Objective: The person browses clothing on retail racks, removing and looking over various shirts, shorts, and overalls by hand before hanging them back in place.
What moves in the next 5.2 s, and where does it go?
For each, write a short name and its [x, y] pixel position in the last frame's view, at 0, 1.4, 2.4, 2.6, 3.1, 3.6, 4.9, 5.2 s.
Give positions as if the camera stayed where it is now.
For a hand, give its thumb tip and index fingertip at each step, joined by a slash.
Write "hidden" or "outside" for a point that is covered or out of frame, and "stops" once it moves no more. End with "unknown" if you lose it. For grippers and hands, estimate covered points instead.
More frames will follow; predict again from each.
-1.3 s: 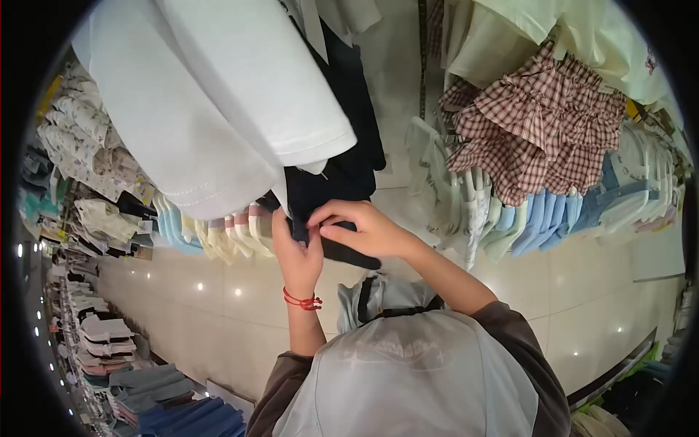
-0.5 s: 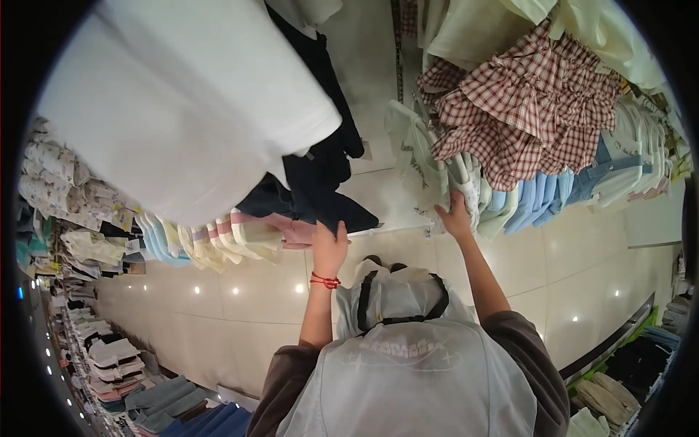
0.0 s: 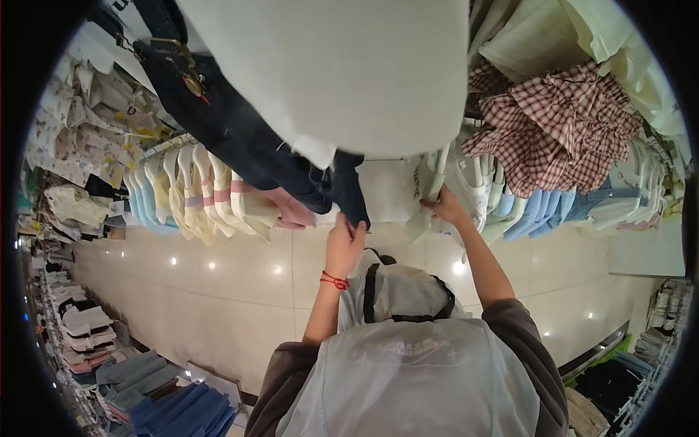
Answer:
navy overalls with cartoon patch: [246, 147] [259, 117] stops
pale green T-shirt on hanger: [433, 191] [452, 226] [470, 250] [477, 256] [428, 283] [436, 206] [473, 162] [473, 162]
left hand: [363, 224]/[352, 225] [392, 184]/[362, 140] [401, 225]/[389, 207] [407, 230]/[395, 210] [416, 261]/[416, 243] [397, 247]/[398, 218] [440, 209]/[446, 188] [468, 197]/[465, 173]
right hand: [422, 201]/[433, 191] [478, 254]/[476, 225] [495, 240]/[505, 241] [503, 246]/[511, 244] [434, 271]/[434, 250] [458, 167]/[461, 156] [522, 127]/[535, 133] [472, 155]/[474, 157]

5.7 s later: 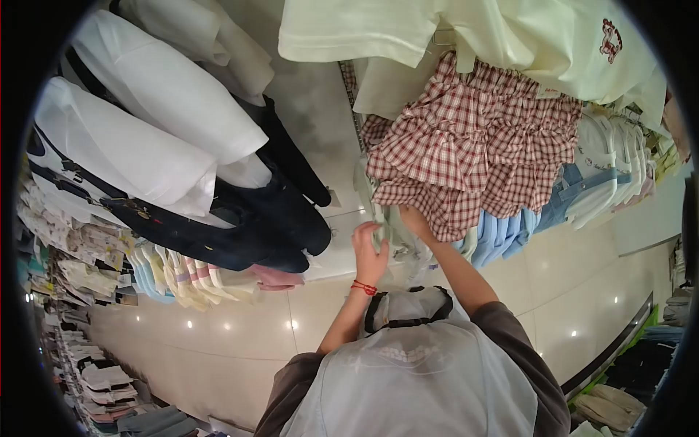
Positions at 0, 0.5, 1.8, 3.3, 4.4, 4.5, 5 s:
white printed T-shirt on hanger: [411, 246] [417, 270] [365, 348] [371, 397] outside [446, 434] [470, 395]
left hand: [384, 240]/[376, 225] [368, 264]/[356, 241] [307, 322]/[314, 309] [353, 371]/[343, 351] [351, 336]/[355, 312] [359, 330]/[354, 301] [392, 340]/[366, 308]
right hand: [396, 202]/[400, 211] [443, 264]/[447, 246] [441, 277]/[458, 266] [394, 344]/[406, 297] [473, 352]/[477, 340] [497, 351]/[500, 340] [514, 323]/[516, 313]

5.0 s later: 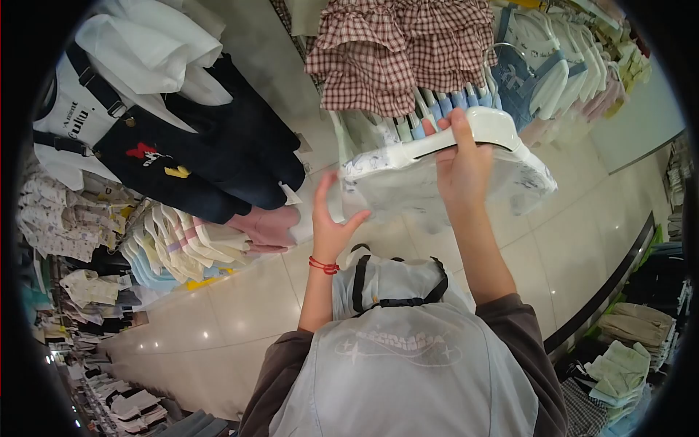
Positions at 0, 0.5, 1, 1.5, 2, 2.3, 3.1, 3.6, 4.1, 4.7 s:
white printed T-shirt on hanger: [437, 180] [425, 198] [390, 217] [384, 186] [364, 166] [371, 162] [370, 142] [368, 156] stops
white printed T-shirt on hanger: hidden [385, 139] [385, 139] [385, 139] [385, 139] [385, 139] [385, 139] [385, 139] [385, 139] [429, 152]
left hand: [364, 212]/[325, 174] [410, 273]/[401, 233] [381, 241]/[382, 219] [363, 104]/[326, 75] [397, 103]/[392, 77] [349, 113]/[354, 99] [347, 134]/[335, 110] [398, 142]/[391, 120] [381, 139]/[364, 119] [425, 145]/[415, 130]
right hand: [458, 113]/[462, 113] [369, 197]/[393, 177] [407, 219]/[402, 188] [381, 185]/[393, 176] [372, 122]/[381, 124] [357, 123]/[368, 122] [351, 157]/[362, 159] [392, 203]/[395, 206] [442, 189]/[441, 189] [440, 166]/[438, 165]

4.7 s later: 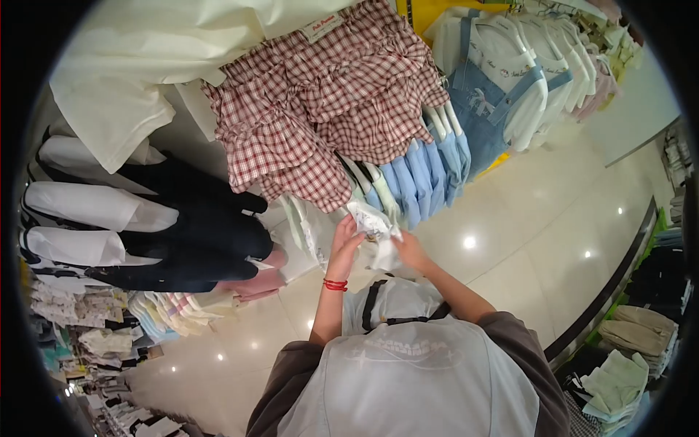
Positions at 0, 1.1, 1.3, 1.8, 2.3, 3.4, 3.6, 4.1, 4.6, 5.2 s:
white printed T-shirt on hanger: [375, 229] [414, 229] [419, 230] [395, 235] [354, 245] [367, 244] [366, 244] [364, 247] [370, 248] [381, 229]
left hand: [361, 235]/[354, 213] [364, 230]/[359, 223] [375, 236]/[372, 225] [380, 304]/[389, 299] [312, 298]/[338, 285] [317, 282]/[332, 281] [314, 293]/[329, 286] [308, 284]/[311, 277] [320, 310]/[324, 309] [326, 291]/[322, 287]
right hand: [391, 237]/[391, 233] [456, 228]/[434, 218] [459, 230]/[449, 214] [462, 203]/[459, 193] [377, 287]/[371, 283] [428, 283]/[422, 286] [408, 310]/[409, 304] [433, 259]/[431, 261] [425, 299]/[424, 292] [428, 293]/[433, 286]

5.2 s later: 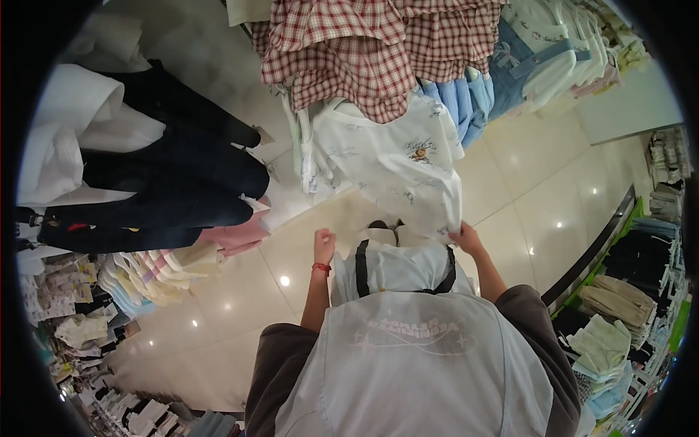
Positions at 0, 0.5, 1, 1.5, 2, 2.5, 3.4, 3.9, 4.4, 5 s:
pale green T-shirt on hanger: [295, 137] [295, 137] [291, 128] [328, 123] [318, 104] [308, 112] [348, 140] stops
white printed T-shirt on hanger: [310, 164] [310, 164] [312, 184] [351, 153] [337, 125] [328, 117] [372, 148] stops
white printed T-shirt on hanger: [399, 164] [387, 143] [360, 146] [374, 151] [370, 148] [367, 146] [439, 193] [438, 191] [433, 172] [491, 230]
left hand: [334, 234]/[327, 230] [317, 157]/[293, 139] [309, 166]/[293, 164] [344, 151]/[330, 145] [347, 142]/[309, 120] [347, 142]/[305, 123] [394, 190]/[386, 157] [351, 196]/[337, 200] [317, 187]/[313, 194] [391, 170]/[386, 161]
right hand: [450, 235]/[453, 227] [440, 141]/[457, 116] [400, 142]/[418, 132] [351, 174]/[368, 154] [363, 142]/[349, 127] [350, 113]/[346, 106] [473, 189]/[487, 180] [496, 151]/[491, 149] [506, 133]/[511, 133] [572, 170]/[552, 112]

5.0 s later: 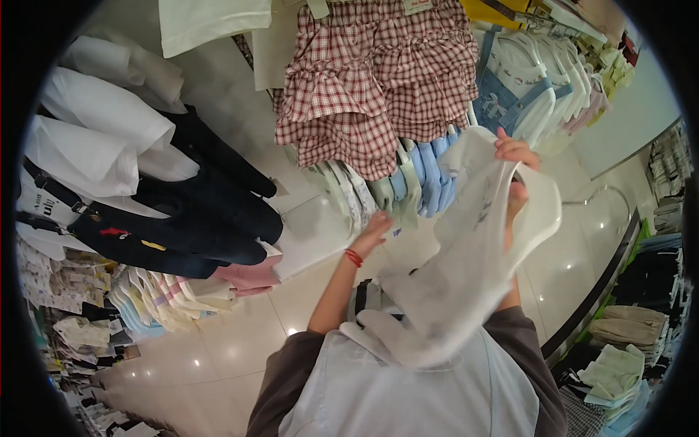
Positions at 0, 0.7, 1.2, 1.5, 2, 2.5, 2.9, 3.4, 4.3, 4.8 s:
white printed T-shirt on hanger: [459, 257] [476, 225] [468, 223] [476, 228] [482, 243] [454, 195] [486, 237] [417, 247] [359, 213] [363, 205]
left hand: [389, 220]/[386, 213] [398, 275]/[394, 267] [344, 259]/[345, 256] [333, 260]/[335, 238] [365, 257]/[353, 234] [403, 260]/[406, 259] [380, 243]/[378, 239] [367, 197]/[346, 166] [345, 202]/[314, 175] [350, 205]/[319, 180]
right hand: [519, 195]/[505, 152] [534, 172]/[506, 137] [511, 164]/[504, 132] [516, 138]/[519, 116] [544, 130]/[550, 116] [531, 161]/[532, 143] [558, 243]/[560, 232] [418, 236]/[428, 234] [338, 169]/[347, 160] [338, 163]/[342, 151]

